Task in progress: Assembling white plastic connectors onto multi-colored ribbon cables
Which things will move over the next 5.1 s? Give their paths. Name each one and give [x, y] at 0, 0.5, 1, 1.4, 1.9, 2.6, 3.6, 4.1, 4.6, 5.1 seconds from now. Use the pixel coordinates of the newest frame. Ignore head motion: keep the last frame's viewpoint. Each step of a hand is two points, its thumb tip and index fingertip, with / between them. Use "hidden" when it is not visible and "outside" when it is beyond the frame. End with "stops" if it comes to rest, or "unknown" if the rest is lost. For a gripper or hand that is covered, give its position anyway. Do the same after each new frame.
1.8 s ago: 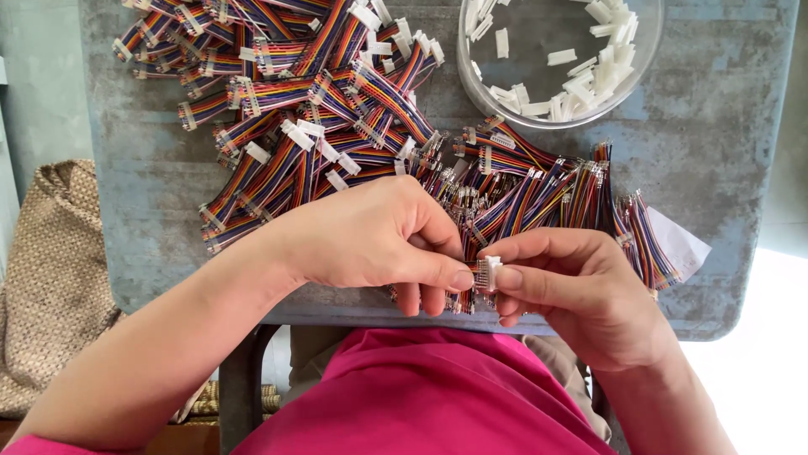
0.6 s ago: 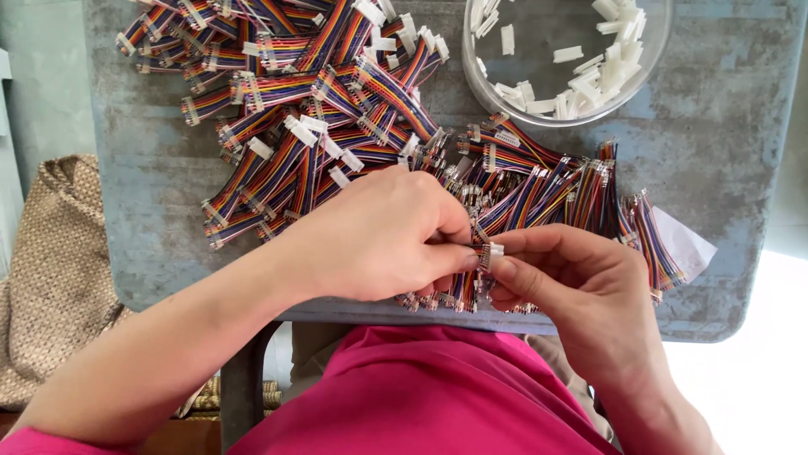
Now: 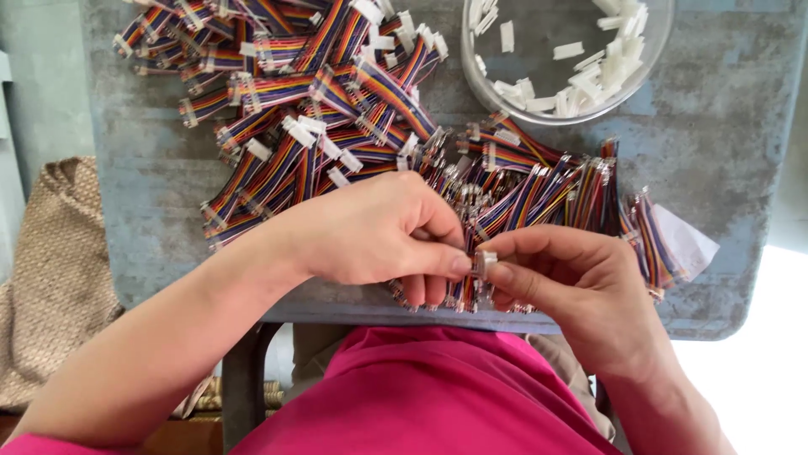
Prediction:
rainbow ribbon cable: [472, 263] [478, 266] [478, 251] [473, 247] [467, 240] [467, 229] [481, 200] [484, 201] [206, 99] hidden
white plastic connector: [487, 264] [497, 266] [490, 249] [486, 246] [487, 238] [482, 229] [507, 207] [504, 202] [247, 87] hidden
left hand: [468, 270]/[446, 292] [474, 270]/[444, 280] [472, 259]/[434, 287] [474, 256]/[429, 272] [461, 244]/[430, 270] [462, 231]/[433, 248] [468, 213]/[461, 206] [471, 207]/[474, 205] [258, 139]/[242, 117] [440, 259]/[437, 241]
right hand: [489, 272]/[483, 255] [503, 276]/[491, 256] [488, 258]/[486, 242] [484, 257]/[484, 241] [492, 248]/[490, 231] [482, 237]/[478, 223] [512, 218]/[509, 197] [510, 213]/[507, 195] [583, 149]/[575, 127] [556, 110]/[562, 89]

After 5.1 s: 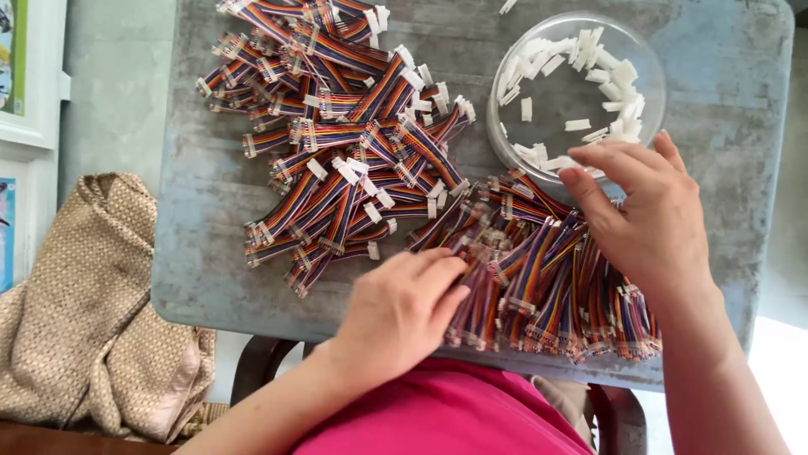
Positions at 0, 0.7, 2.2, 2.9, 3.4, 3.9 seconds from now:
clear plastic bowl: [577, 102] [577, 102] [608, 116] [611, 117] [603, 116] [603, 116]
pile of ribbon cables with white connectors: [338, 136] [322, 116] [342, 132] stops
handful of white connectors: hidden hidden hidden hidden [635, 120] [628, 299]
left hand: [461, 288]/[459, 272] [422, 192]/[428, 151] [573, 67]/[581, 61] [567, 80]/[547, 94] [555, 319]/[541, 303] [502, 247]/[505, 225]
right hand: [568, 171]/[573, 155] [531, 145]/[554, 94] [557, 145]/[610, 103] [565, 113]/[598, 160] [658, 57]/[635, 65] [619, 240]/[605, 200]

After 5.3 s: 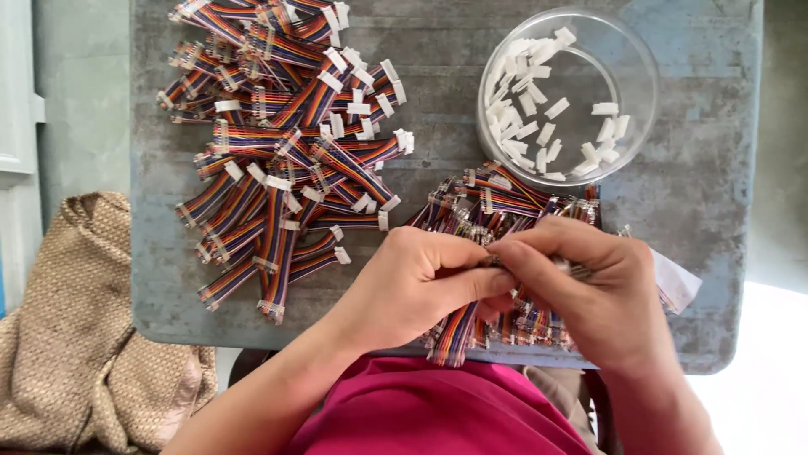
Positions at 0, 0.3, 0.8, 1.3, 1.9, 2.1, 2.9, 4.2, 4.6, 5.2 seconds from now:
handful of white connectors: [564, 267] [562, 272] [558, 267] [545, 279] [545, 302] [545, 285] [545, 281] [535, 269] [527, 274] [514, 263]
rainbow ribbon cable: [462, 316] [456, 318] [456, 306] [494, 282] [483, 290] [481, 285] [479, 275] [475, 244] [468, 254] [445, 238]
white plastic connector: hidden hidden hidden [498, 254] [498, 278] [497, 280] [495, 275] [487, 249] [479, 257] [465, 240]
left hand: [510, 279]/[505, 306] [501, 284]/[505, 302] [496, 275]/[513, 284] [492, 287]/[490, 309] [477, 303]/[481, 316] [476, 295]/[472, 314] [479, 285]/[458, 303] [476, 261]/[453, 277] [462, 259]/[435, 280] [452, 251]/[433, 265]
right hand: [507, 247]/[496, 263] [509, 251]/[482, 258] [502, 247]/[494, 252] [503, 267]/[493, 246] [506, 288]/[482, 275] [503, 293]/[481, 270] [499, 285]/[484, 266] [486, 259]/[477, 250] [472, 265]/[470, 257] [463, 252]/[457, 236]

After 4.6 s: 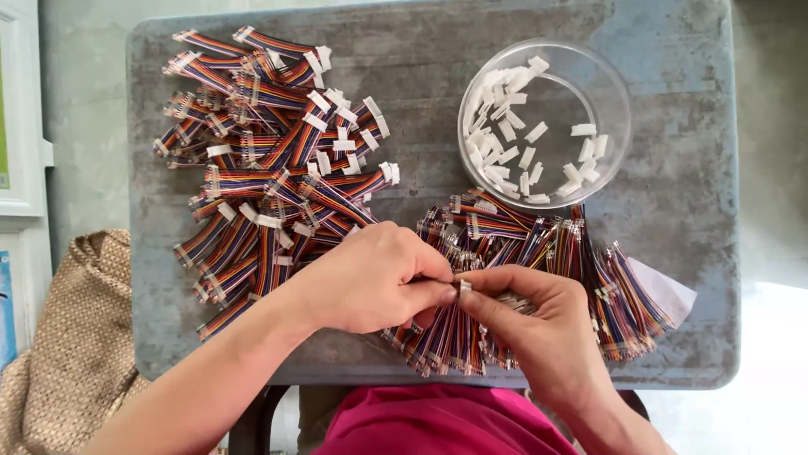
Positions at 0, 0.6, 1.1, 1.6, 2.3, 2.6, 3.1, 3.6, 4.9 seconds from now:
handful of white connectors: [514, 302] [501, 292] hidden hidden hidden [516, 328] [510, 320] [525, 331] [539, 323]
rainbow ribbon cable: [453, 287] [431, 272] [279, 230] stops
white plastic connector: [465, 289] [451, 272] [318, 251] stops
rainbow ribbon cable: hidden hidden hidden [428, 308] [443, 362] [441, 320] [460, 319] [468, 337] [459, 322]
left hand: [448, 292]/[423, 314] [437, 285]/[420, 300] [392, 326]/[367, 338] [404, 330]/[391, 352] [484, 345]/[477, 369] [464, 308]/[481, 312] [461, 334]/[467, 346] [464, 350]/[478, 357] [455, 329]/[440, 351]
right hand: [460, 296]/[458, 288] [450, 284]/[444, 267] [485, 307]/[465, 317] [406, 367]/[423, 411] [487, 303]/[465, 299] [500, 274]/[464, 254] [481, 316]/[465, 293] [483, 332]/[459, 327] [482, 327]/[472, 305]

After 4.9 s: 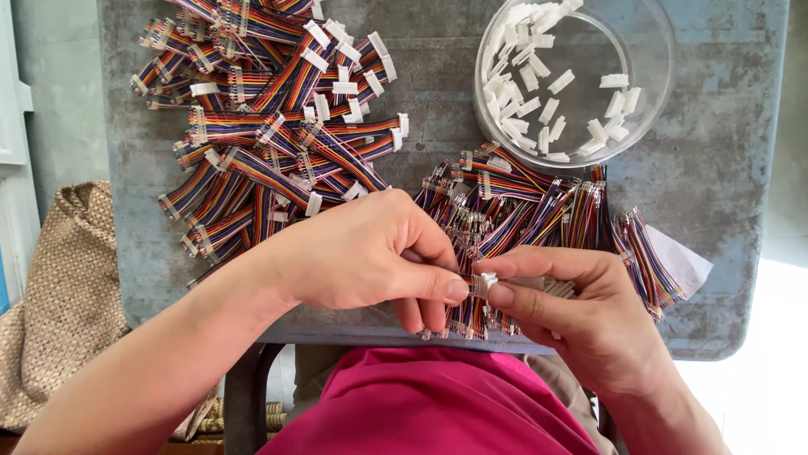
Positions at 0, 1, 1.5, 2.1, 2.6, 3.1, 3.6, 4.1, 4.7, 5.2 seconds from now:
handful of white connectors: [553, 291] [536, 278] [533, 273] [518, 273] [535, 267] [528, 267] [526, 263] [553, 254] [530, 312] [512, 359]
rainbow ribbon cable: [470, 287] [461, 270] [467, 255] [455, 254] [469, 239] [465, 241] [467, 238] [311, 160] [294, 173] [294, 173]
white plastic connector: [487, 283] [484, 264] [486, 255] [470, 254] [488, 242] [482, 243] [481, 240] [343, 155] [346, 190] [346, 190]
rainbow ribbon cable: hidden hidden hidden hidden hidden hidden hidden hidden [431, 255] [432, 158]
left hand: [465, 295]/[447, 317] [458, 281]/[441, 312] [466, 265]/[442, 291] [453, 258]/[418, 280] [452, 238]/[439, 253] [450, 242]/[443, 252] [460, 242]/[455, 252] [330, 169]/[323, 145] [431, 300]/[399, 336] [449, 304]/[456, 305]
right hand: [491, 293]/[480, 269] [488, 276]/[482, 260] [484, 266]/[480, 254] [463, 269]/[462, 257] [490, 250]/[486, 236] [483, 254]/[477, 238] [486, 246]/[473, 231] [557, 195]/[519, 201] [425, 307]/[424, 355] [502, 293]/[439, 325]

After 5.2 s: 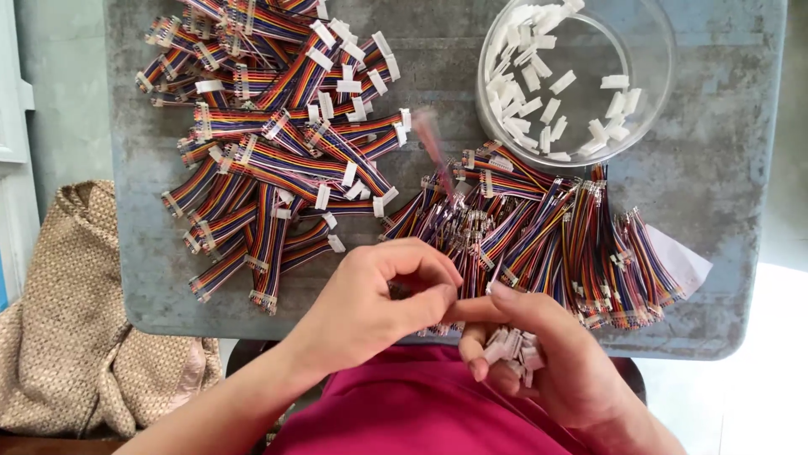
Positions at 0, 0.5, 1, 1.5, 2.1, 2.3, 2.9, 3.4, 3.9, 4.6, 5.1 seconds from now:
handful of white connectors: [513, 351] [572, 306] hidden hidden hidden hidden [546, 274] [531, 274] [531, 279] [530, 263] [540, 275]
rainbow ribbon cable: [434, 152] [468, 171] [508, 195] [446, 239] [459, 323] [447, 299] [468, 243] [473, 273] [477, 286] [485, 308] [414, 294]
white plastic connector: hidden hidden hidden hidden hidden hidden hidden [479, 261] [487, 278] stops
left hand: [451, 296]/[457, 297] [424, 163]/[406, 162] [476, 226]/[490, 179] [457, 213]/[481, 222] [503, 292]/[516, 309] [497, 265]/[514, 269] [474, 253]/[488, 247] [468, 285]/[486, 280] [470, 295]/[485, 298] [474, 312]/[485, 320] [465, 295]/[461, 312]
right hand: [502, 286]/[440, 319] [562, 257]/[521, 245] [460, 246]/[480, 297] [448, 298]/[451, 324] [495, 250]/[471, 247] [506, 239]/[485, 244] [550, 249]/[503, 223] [494, 280]/[473, 254] [492, 293]/[484, 278] [489, 284]/[469, 234] [496, 284]/[478, 266]

